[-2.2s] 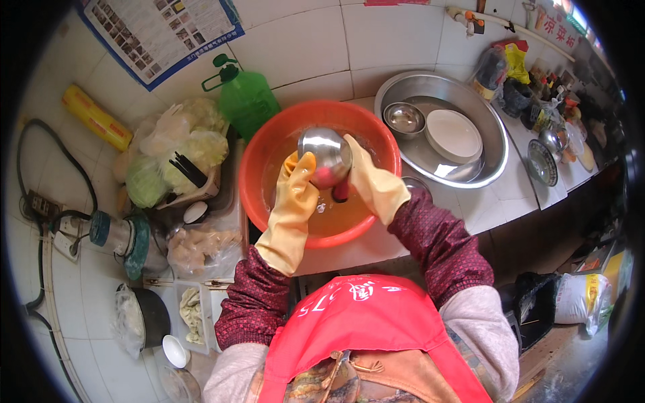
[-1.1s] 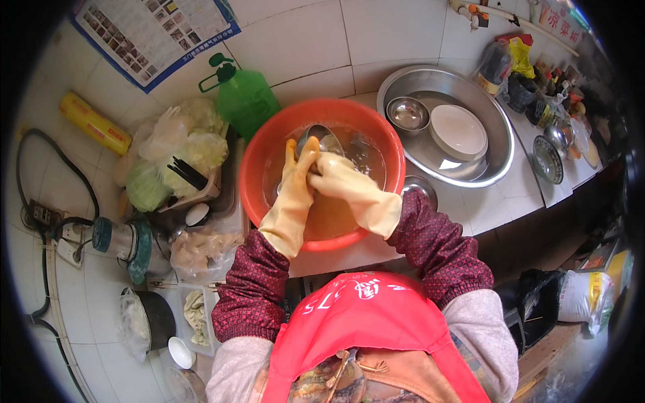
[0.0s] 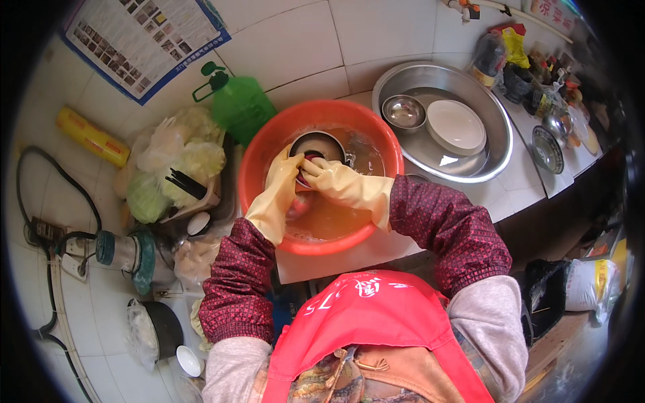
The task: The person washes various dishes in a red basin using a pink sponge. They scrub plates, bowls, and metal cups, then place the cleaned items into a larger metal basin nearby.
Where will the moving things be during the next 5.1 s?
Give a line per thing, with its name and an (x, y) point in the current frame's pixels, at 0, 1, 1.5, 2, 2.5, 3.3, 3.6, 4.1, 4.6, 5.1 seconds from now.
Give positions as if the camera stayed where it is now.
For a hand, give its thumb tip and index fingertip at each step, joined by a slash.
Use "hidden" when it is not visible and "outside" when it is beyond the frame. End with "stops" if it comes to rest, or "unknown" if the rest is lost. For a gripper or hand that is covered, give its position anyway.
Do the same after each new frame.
pink sponge cloth: (310, 161) (362, 159) (363, 159) (362, 159) (361, 160) (354, 165) (337, 158) (326, 165) (308, 175) (340, 173)
small steel bowl: (317, 156) (357, 182) (351, 182) (352, 176) (335, 115) (404, 107) stops
small steel bowl: (297, 205) (297, 205) (297, 205) (297, 205) (297, 205) (297, 205) (297, 205) (315, 191) (319, 183) (317, 185)
left hand: (303, 154)/(304, 144) (344, 192)/(342, 187) (331, 175)/(334, 158) (334, 176)/(332, 168) (299, 115)/(299, 90) (304, 111)/(301, 123) (272, 171)/(275, 171) (303, 180)/(307, 172) (322, 172)/(323, 162) (314, 179)/(317, 173)
right hand: (315, 187)/(306, 180) (372, 166)/(368, 154) (373, 165)/(366, 151) (373, 164)/(367, 151) (372, 169)/(363, 153) (370, 170)/(358, 156) (345, 166)/(333, 162) (326, 174)/(324, 170) (310, 172)/(312, 173) (321, 152)/(313, 162)

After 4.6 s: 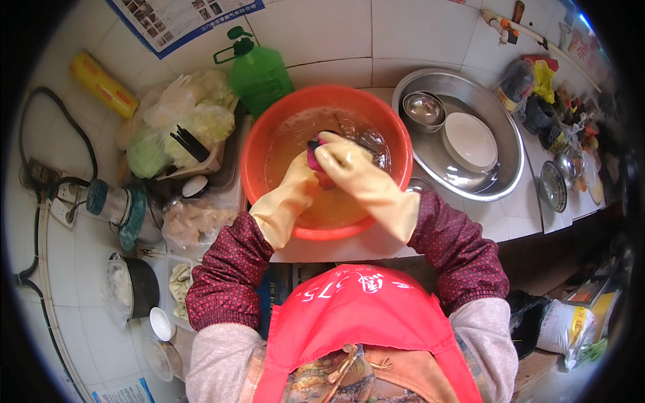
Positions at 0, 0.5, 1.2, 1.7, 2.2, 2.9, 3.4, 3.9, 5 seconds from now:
pink sponge cloth: (315, 157) (347, 162) (307, 170) (326, 196) (336, 165) (302, 191) (311, 189) (296, 186) (373, 162)
small steel bowl: (326, 167) (327, 168) (322, 189) (312, 149) (311, 150) (309, 163) (306, 169) (311, 160) (355, 171)
left hand: (329, 157)/(332, 148) (320, 162)/(324, 157) (321, 176)/(329, 166) (328, 170)/(329, 161) (298, 166)/(313, 148) (294, 154)/(308, 152) (303, 153)/(304, 142) (300, 150)/(304, 134) (348, 172)/(346, 171)
right hand: (318, 155)/(320, 156) (332, 137)/(322, 146) (310, 166)/(308, 153) (332, 147)/(326, 157) (350, 130)/(324, 133) (312, 190)/(295, 180) (315, 185)/(299, 177) (303, 188)/(300, 180) (381, 167)/(372, 152)

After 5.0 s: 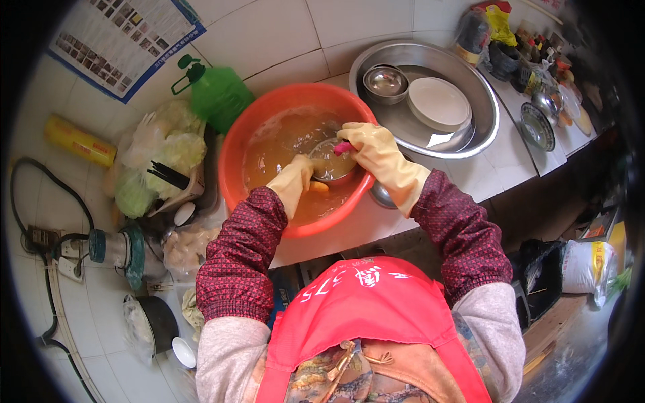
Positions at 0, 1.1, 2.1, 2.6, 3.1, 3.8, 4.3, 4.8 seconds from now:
pink sponge cloth: (344, 148) (341, 150) (370, 113) (396, 181) (413, 166) (426, 149) (316, 143) (311, 160)
small steel bowl: (332, 161) (299, 102) (385, 91) stops
small steel bowl: (387, 191) (387, 191) (387, 191) (388, 181) (388, 187) (414, 153) (289, 166) (271, 176)
left hand: (326, 164)/(324, 164) (272, 107)/(271, 77) (263, 152)/(267, 172) (273, 169)/(276, 176) (387, 208)/(387, 208) (401, 184)/(399, 177) (299, 173)/(295, 171) (300, 179)/(292, 176)
right hand: (353, 151)/(340, 138) (352, 151)/(348, 148) (365, 115)/(360, 105) (386, 181)/(396, 164) (420, 157)/(425, 154) (436, 140)/(443, 121) (323, 141)/(323, 135) (300, 161)/(298, 151)

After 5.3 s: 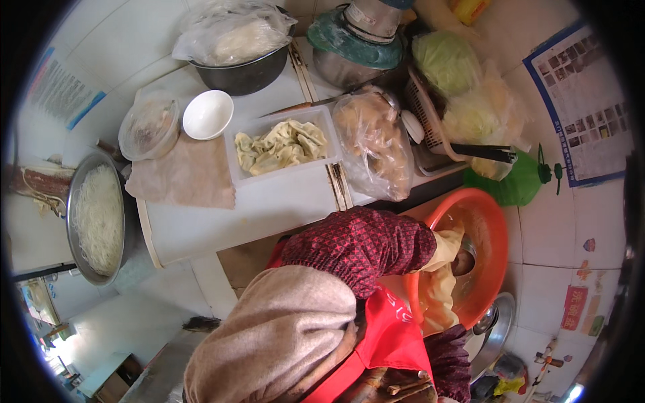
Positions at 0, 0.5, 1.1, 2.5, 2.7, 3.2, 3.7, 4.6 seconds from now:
pink sponge cloth: hidden hidden hidden hidden hidden hidden (448, 266) (448, 280)
small steel bowl: (459, 258) (454, 259) (459, 248) (477, 238) (482, 254) stops
left hand: (440, 263)/(441, 256) (439, 258)/(452, 251) (442, 244)/(440, 237) (445, 251)/(462, 242) (444, 248)/(466, 241) (440, 249)/(457, 243) (447, 253)/(459, 247) (465, 217)/(462, 226)
right hand: (429, 265)/(435, 258) (427, 267)/(425, 266) (435, 249)/(440, 236) (427, 259)/(435, 241) (435, 247)/(440, 229) (425, 259)/(428, 240) (426, 265)/(437, 244) (467, 273)/(470, 257)

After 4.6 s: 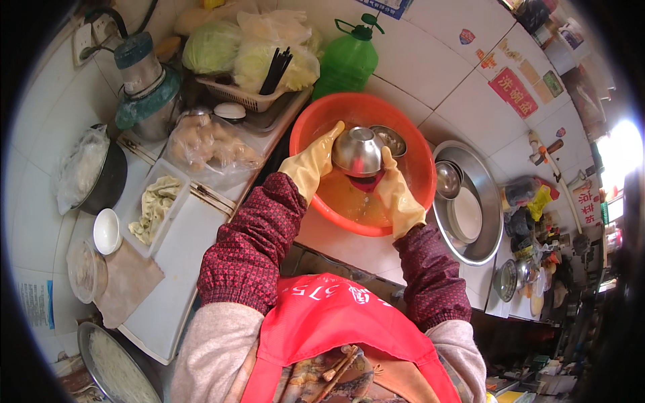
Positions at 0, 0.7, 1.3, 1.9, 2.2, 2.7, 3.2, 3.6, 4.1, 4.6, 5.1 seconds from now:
pink sponge cloth: (367, 182) (361, 131) (351, 177) (373, 205) (375, 202) (378, 196) (380, 191) (378, 192) (374, 193) (386, 152) (367, 143)
small steel bowl: (358, 152) (353, 159) (353, 144) (349, 165) (367, 162) (397, 158) (429, 154) (446, 216) stops
left hand: (337, 127)/(348, 136) (362, 155)/(369, 147) (364, 168)/(372, 164) (348, 166)/(356, 158) (340, 158)/(346, 152) (312, 136)/(318, 128) (426, 130)/(432, 132) (459, 215)/(457, 214) (356, 125)/(355, 134) (348, 145)/(339, 159) (347, 157)/(342, 164)
right hand: (378, 162)/(371, 150) (360, 133)/(361, 126) (370, 151)/(354, 150) (368, 168)/(372, 162) (364, 146)/(368, 143) (407, 120)/(411, 125) (374, 213)/(378, 215) (365, 204)/(362, 198) (377, 201)/(380, 200) (396, 144)/(385, 137) (366, 157)/(360, 150)

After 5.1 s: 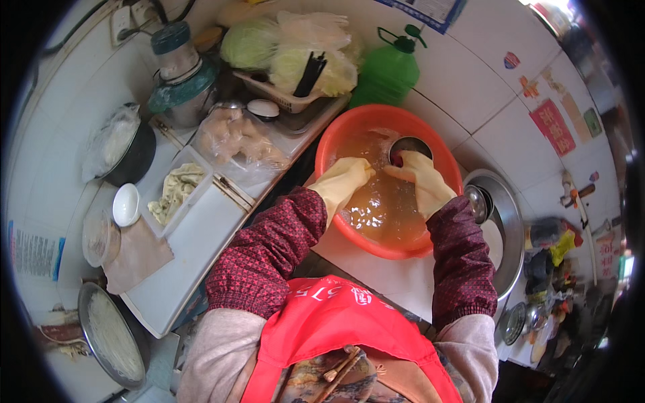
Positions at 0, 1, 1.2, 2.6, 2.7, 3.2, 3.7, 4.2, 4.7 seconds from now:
pink sponge cloth: (399, 159) (414, 160) (394, 166) hidden hidden hidden hidden (390, 200) (415, 168)
small steel bowl: (411, 155) (401, 173) (387, 178) (371, 164) (376, 165) (377, 174) (382, 182) (387, 166) (386, 165)
left hand: (376, 172)/(370, 178) (385, 170)/(396, 160) (383, 171)/(393, 162) (369, 156)/(368, 159) (366, 148)/(363, 154) (374, 163)/(375, 162) (384, 167)/(383, 159) (365, 135)/(378, 141) (388, 168)/(394, 158)
right hand: (396, 174)/(390, 166) (405, 166)/(402, 159) (379, 172)/(374, 167) (353, 182)/(345, 165) (351, 190)/(348, 169) (362, 199)/(356, 174) (367, 193)/(359, 179) (411, 170)/(389, 165) (408, 165)/(413, 159)

